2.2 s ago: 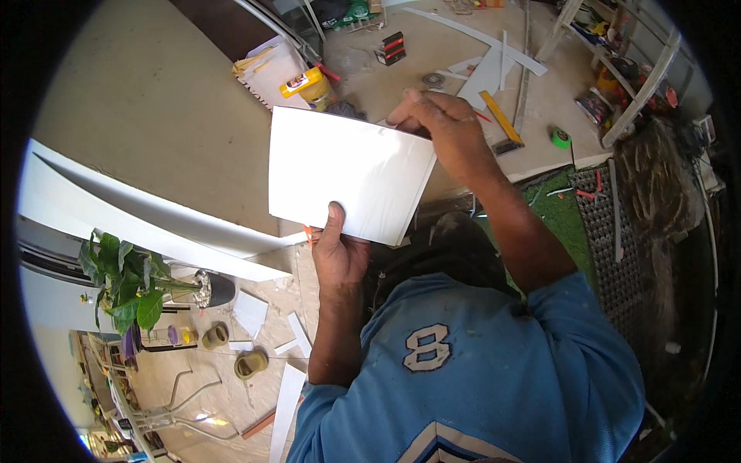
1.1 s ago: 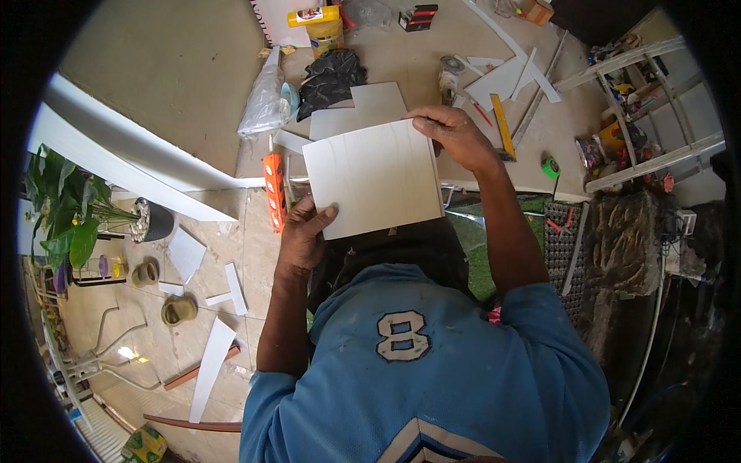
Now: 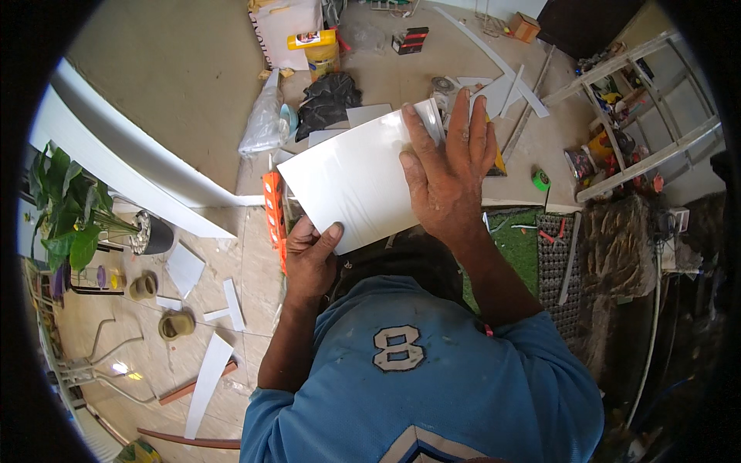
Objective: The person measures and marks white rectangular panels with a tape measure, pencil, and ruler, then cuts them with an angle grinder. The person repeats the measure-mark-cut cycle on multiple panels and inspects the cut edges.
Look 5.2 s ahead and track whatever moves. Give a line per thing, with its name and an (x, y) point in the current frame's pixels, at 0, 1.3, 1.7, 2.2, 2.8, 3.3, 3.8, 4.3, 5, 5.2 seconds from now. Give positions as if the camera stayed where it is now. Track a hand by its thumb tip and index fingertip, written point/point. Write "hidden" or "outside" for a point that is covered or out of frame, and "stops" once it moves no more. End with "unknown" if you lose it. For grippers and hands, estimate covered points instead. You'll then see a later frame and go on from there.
small white panel: (361, 177) (331, 127) (284, 91) stops
long white panel: (127, 176) (127, 176) (127, 176) (127, 176) (85, 142) (294, 34) (393, 128) (375, 151) (309, 177) (310, 176)
left hand: (336, 226)/(336, 204) (303, 230)/(309, 241) (291, 218)/(299, 219) (177, 213)/(179, 225) (119, 179)/(95, 177) (228, 222)/(208, 193) (284, 145)/(275, 163) (255, 173)/(245, 187) (236, 187)/(232, 196) (240, 189)/(234, 203)
right hand: (403, 158)/(408, 110) (358, 126)/(355, 125) (298, 81)/(298, 83) (321, 80)/(321, 87) (419, 82)/(416, 85) (455, 75)/(440, 41) (494, 135)/(483, 118) (516, 131)/(511, 121) (411, 133)/(406, 139) (401, 127)/(399, 135)

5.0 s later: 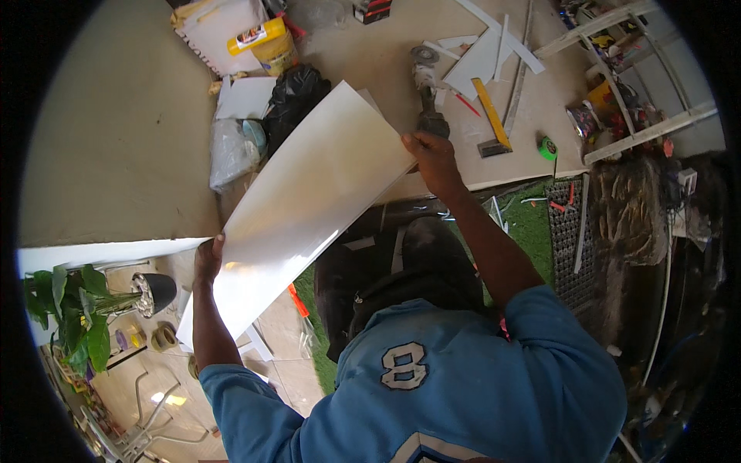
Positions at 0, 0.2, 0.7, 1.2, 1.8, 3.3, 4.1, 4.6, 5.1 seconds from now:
long white panel: (295, 208) (298, 205) (311, 223) (314, 216) (383, 187) (361, 155) (396, 141) (349, 87) (401, 143)
left hand: (220, 233)/(219, 239) (225, 231)/(223, 243) (274, 192)/(268, 206) (393, 127)/(366, 140) (384, 140)/(366, 128) (205, 299)/(200, 271) (244, 227)/(236, 215) (205, 187)/(213, 179) (279, 266)/(275, 232)
right hand: (405, 139)/(399, 145) (390, 129)/(388, 136) (461, 94)/(464, 100) (519, 137)/(518, 135) (522, 144)/(509, 133) (560, 127)/(547, 114) (486, 126)/(478, 121) (482, 56)/(475, 53) (481, 141)/(491, 118)

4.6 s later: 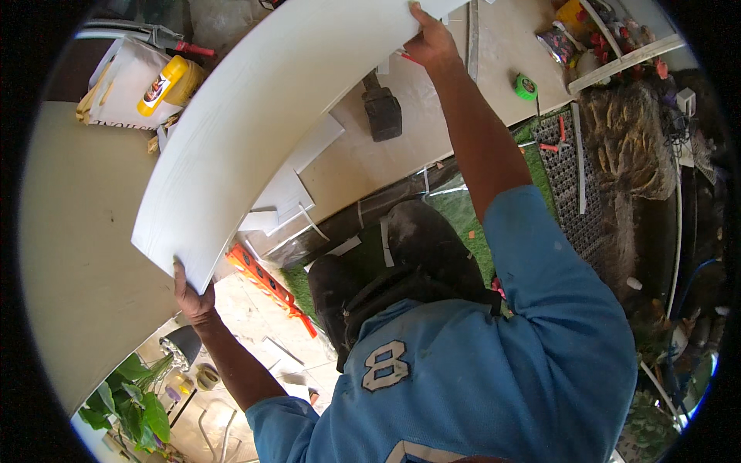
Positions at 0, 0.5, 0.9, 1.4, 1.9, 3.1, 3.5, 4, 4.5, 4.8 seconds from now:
long white panel: (272, 98) (347, 137) (377, 143) (389, 157) (386, 165) (397, 179) (398, 163) (384, 130) (378, 109) (376, 112)
cordless angle grinder: (379, 102) (379, 102) (379, 102) (355, 46) (326, 47) (312, 52) stops
square white panel offcut: (317, 139) (317, 139) (317, 139) (317, 139) (317, 139) (281, 156) (289, 171) (264, 157) stops
left hand: (177, 265)/(182, 249) (264, 324)/(251, 288) (316, 309)/(312, 284) (327, 316)/(322, 291) (310, 302)/(299, 280) (329, 296)/(321, 280) (328, 297)/(312, 287) (298, 247)/(279, 239) (274, 230)/(261, 224) (270, 234)/(262, 232)
right hand: (413, 7)/(405, 5) (444, 99)/(449, 69) (471, 67)/(483, 55) (360, 86)/(365, 66) (327, 55)/(334, 46) (308, 156)/(315, 152) (323, 170)/(327, 161) (327, 111)/(330, 102) (485, 120)/(489, 118) (485, 99)/(499, 95)

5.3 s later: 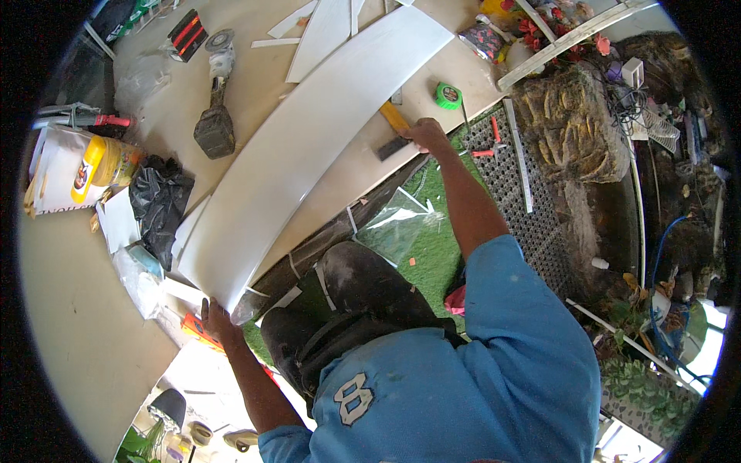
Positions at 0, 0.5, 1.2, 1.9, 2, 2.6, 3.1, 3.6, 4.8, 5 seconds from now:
green tape measure: (448, 96) (448, 86) (232, 279) (241, 218) (244, 216) (258, 191) (278, 178) (276, 181) (242, 238) (241, 239)
left hand: (213, 298)/(207, 297) (224, 293)/(213, 294) (237, 290)/(236, 285) (208, 284)/(203, 282) (209, 283)/(205, 280) (223, 252)/(220, 249) stops
right hand: (399, 133)/(415, 135) (451, 92)/(446, 87) (278, 259)/(252, 247) (274, 211)/(251, 200) (278, 208)/(253, 196) (303, 180)/(271, 166) (296, 193)/(267, 166) (284, 206)/(262, 164) (392, 189)/(399, 181) (365, 139)/(367, 143)

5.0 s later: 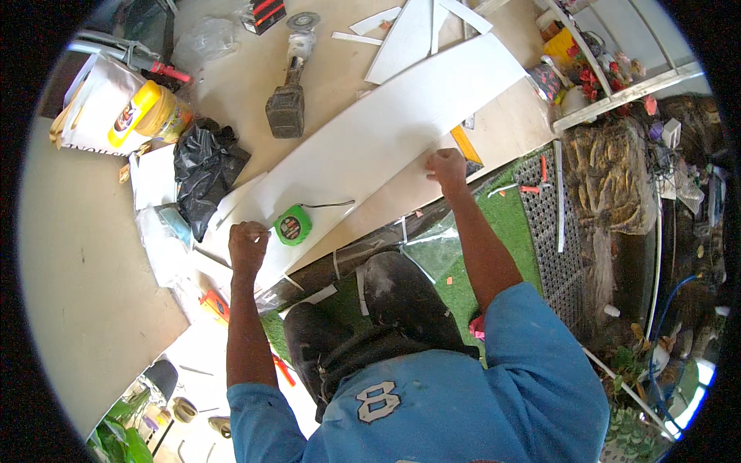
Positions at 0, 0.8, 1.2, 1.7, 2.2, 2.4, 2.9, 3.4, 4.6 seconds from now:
long white panel: (365, 145) (382, 164) (391, 177) (378, 172) stops
green tape measure: (292, 226) (280, 240) (290, 246) (290, 243) (286, 246) (283, 247) (370, 183) (354, 194) (347, 204)
red pencil: hidden (392, 97) (392, 97) (388, 93) (292, 245) (290, 245) (386, 171) (352, 187) (313, 228)
left hand: (265, 236)/(262, 232) (261, 247)/(261, 240) (269, 251)/(269, 244) (272, 248)/(271, 243) (274, 245)/(273, 241) (276, 244)/(274, 240) (280, 237)/(276, 235) (287, 229)/(283, 227) (292, 229)/(284, 228)
right hand: (430, 154)/(430, 158) (445, 154)/(441, 155) (450, 173)/(450, 176) (389, 93)/(398, 93) (313, 258)/(290, 218) (312, 257)/(286, 226) (409, 183)/(385, 155) (358, 202)/(353, 168) (305, 229)/(301, 224)

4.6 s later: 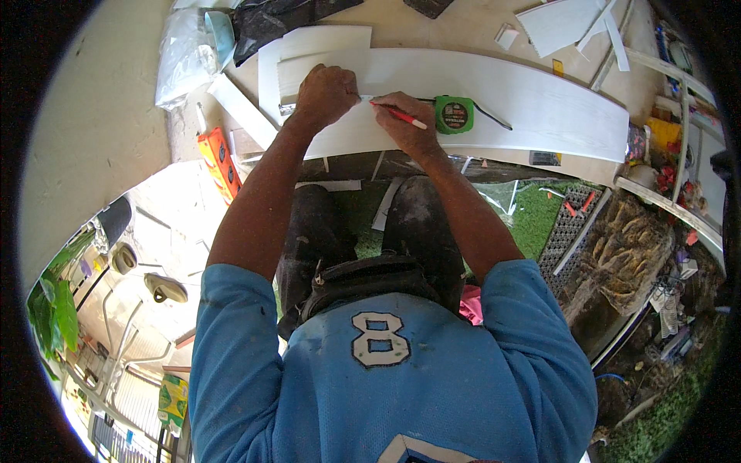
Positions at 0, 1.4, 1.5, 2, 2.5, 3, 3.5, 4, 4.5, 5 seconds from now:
long white panel: (454, 100) (454, 100) (454, 100) (454, 100) (449, 86) (461, 85) (465, 76) (473, 83) (466, 88) (466, 88)
green tape measure: (454, 115) (437, 112) (434, 112) (386, 147) (513, 218) (500, 229) stops
red pencil: (399, 115) (456, 115) (451, 116) (415, 118) (478, 169) (524, 214) (554, 250) (483, 249) (392, 184) (389, 178)
yellow try square ruler: (550, 159) (550, 159) (550, 159) (550, 159) (550, 159) (537, 152) (566, 181) (493, 122) (366, 88) (363, 83)
left hand: (356, 102)/(348, 96) (352, 99)/(345, 96) (351, 101)/(343, 98) (350, 133)/(356, 121) (292, 117)/(263, 113) (256, 96)/(272, 99) (264, 100)/(276, 101) (294, 96)/(282, 105) (359, 109)/(356, 66) (362, 105)/(361, 66)
right hand: (379, 110)/(378, 102) (427, 125)/(449, 88) (423, 133)/(444, 91) (381, 168)/(406, 131) (497, 210)/(515, 210) (541, 144)/(552, 151) (549, 209)/(539, 216) (470, 201)/(468, 192) (369, 150)/(370, 149) (370, 148)/(373, 152)

